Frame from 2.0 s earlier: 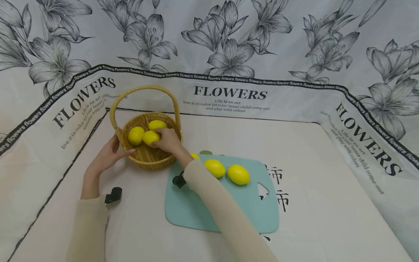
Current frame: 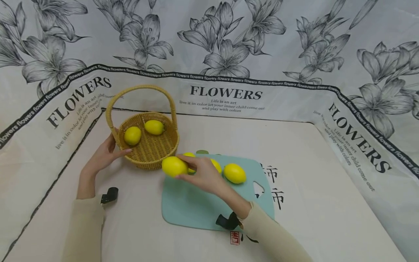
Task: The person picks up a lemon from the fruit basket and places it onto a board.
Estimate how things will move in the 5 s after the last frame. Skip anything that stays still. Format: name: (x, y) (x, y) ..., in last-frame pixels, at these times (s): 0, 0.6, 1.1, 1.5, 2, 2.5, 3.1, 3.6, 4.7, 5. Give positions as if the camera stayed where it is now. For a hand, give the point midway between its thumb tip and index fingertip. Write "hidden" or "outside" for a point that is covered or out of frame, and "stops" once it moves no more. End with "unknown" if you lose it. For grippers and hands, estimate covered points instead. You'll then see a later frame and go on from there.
yellow lemon: (175, 167) (184, 183) (186, 187) (187, 187) (187, 190) (186, 192) stops
right hand: (183, 166) (192, 182) (193, 186) (196, 185) (194, 185) (192, 184) (189, 185) (185, 175) (160, 145) (153, 139)

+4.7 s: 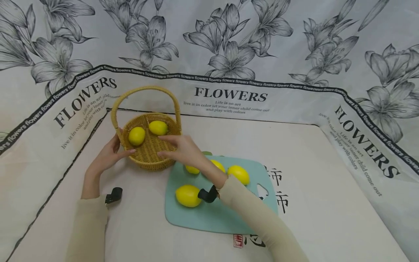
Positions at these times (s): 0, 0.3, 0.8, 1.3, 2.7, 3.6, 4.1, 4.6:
right hand: (165, 146) (158, 140) (146, 135) (144, 134) (143, 132) (143, 135) stops

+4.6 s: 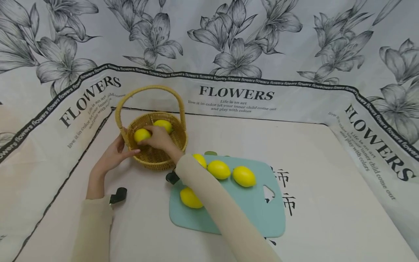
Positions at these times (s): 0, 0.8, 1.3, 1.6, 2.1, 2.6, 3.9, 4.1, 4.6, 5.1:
yellow lemon: (142, 136) (145, 135) (151, 138) (161, 142) (175, 144) (193, 156) (223, 191) (222, 194) stops
right hand: (149, 134) (150, 134) (157, 137) (168, 141) (183, 143) (200, 155) (228, 188) (228, 191) stops

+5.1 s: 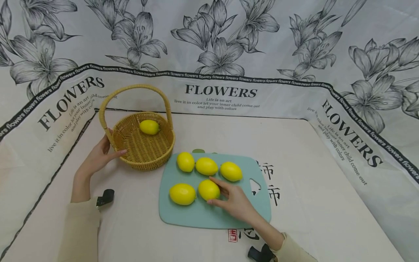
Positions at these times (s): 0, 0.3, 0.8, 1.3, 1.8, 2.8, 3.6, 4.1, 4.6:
right hand: (215, 189) (217, 188) (217, 185) (208, 174) (190, 163) (161, 138) (144, 126) (144, 120) (147, 120)

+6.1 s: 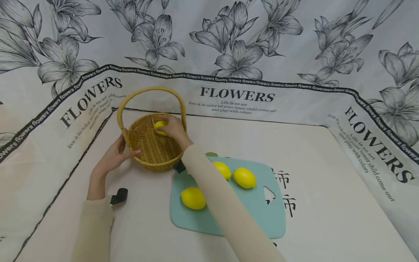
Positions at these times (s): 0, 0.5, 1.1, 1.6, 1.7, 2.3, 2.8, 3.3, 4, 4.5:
yellow lemon: (161, 127) (161, 127) (162, 128) (162, 128) (163, 129) (161, 127) (160, 128) (162, 130) (173, 139) (182, 149)
right hand: (166, 123) (168, 125) (170, 126) (170, 125) (170, 126) (169, 125) (168, 126) (170, 128) (181, 138) (192, 147)

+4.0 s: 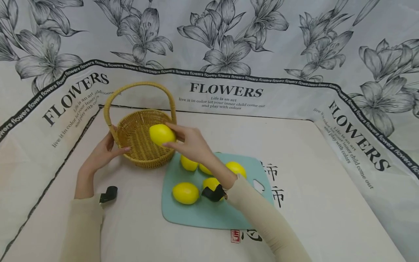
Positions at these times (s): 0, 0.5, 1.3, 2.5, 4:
yellow lemon: (162, 135) (171, 144) (197, 160) (235, 185) (239, 192)
right hand: (171, 134) (181, 143) (207, 159) (245, 184) (248, 190)

